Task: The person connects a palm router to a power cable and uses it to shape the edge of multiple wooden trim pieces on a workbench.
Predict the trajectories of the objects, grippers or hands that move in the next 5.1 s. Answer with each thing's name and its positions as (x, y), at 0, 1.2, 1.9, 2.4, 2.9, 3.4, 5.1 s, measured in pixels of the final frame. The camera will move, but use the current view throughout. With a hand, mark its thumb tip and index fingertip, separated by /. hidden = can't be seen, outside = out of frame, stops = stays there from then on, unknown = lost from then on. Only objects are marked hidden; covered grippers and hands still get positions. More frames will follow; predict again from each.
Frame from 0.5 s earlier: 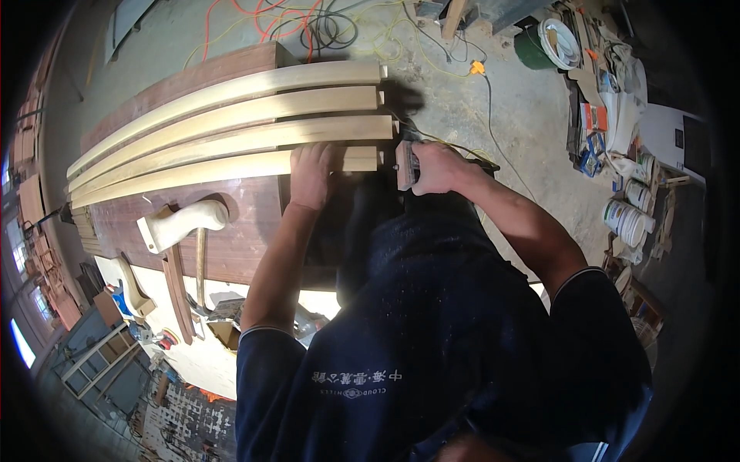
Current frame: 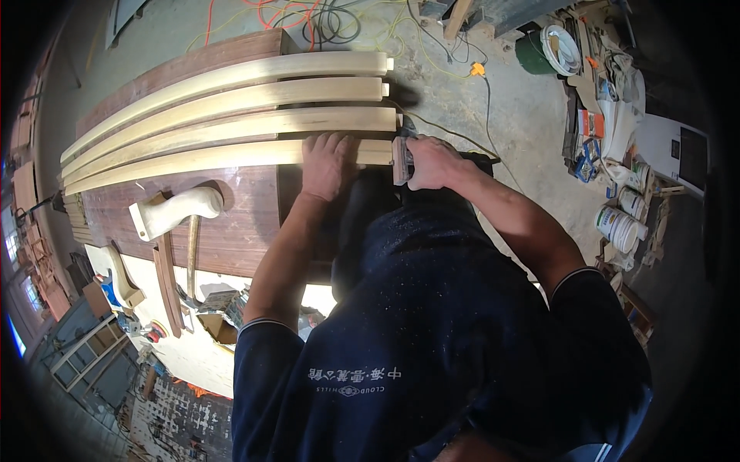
blue palm router: (406, 162) (404, 155) (402, 163) (405, 173) (405, 177) (405, 160) outside
yellow power cable: (449, 131) (449, 131) (449, 131) (449, 131) (449, 131) (449, 131) outside
long pale wooden trim piece: (225, 155) (227, 155) (227, 169) (228, 168) (227, 168) (227, 168) (203, 232)
left hand: (360, 164)/(351, 134) (360, 165)/(351, 135) (359, 186)/(352, 156) (358, 184)/(352, 155) unknown
right hand: (416, 183)/(415, 154) (413, 174)/(413, 146) (411, 183)/(412, 157) (411, 193)/(413, 169) (411, 197)/(412, 168) (411, 181)/(411, 158) unknown

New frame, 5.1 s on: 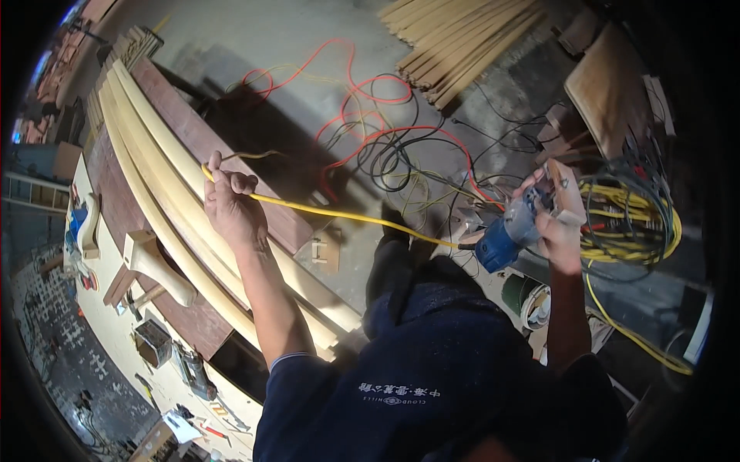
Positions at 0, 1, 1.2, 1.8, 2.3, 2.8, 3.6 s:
blue palm router: (523, 222) outside outside outside outside (127, 8) (114, 31)
yellow power cable: (335, 214) (231, 36) (223, 28) (158, 11) hidden hidden hidden
left hand: (213, 173)/(218, 153) (184, 88)/(191, 86) (186, 83)/(193, 81) (179, 15)/(172, 24) outside/(151, 2) (132, 4)/(127, 14) (118, 26)/(111, 37)
right hand: (543, 218)/(548, 163) outside outside outside outside (123, 5)/(121, 11) (107, 34)/(109, 36)

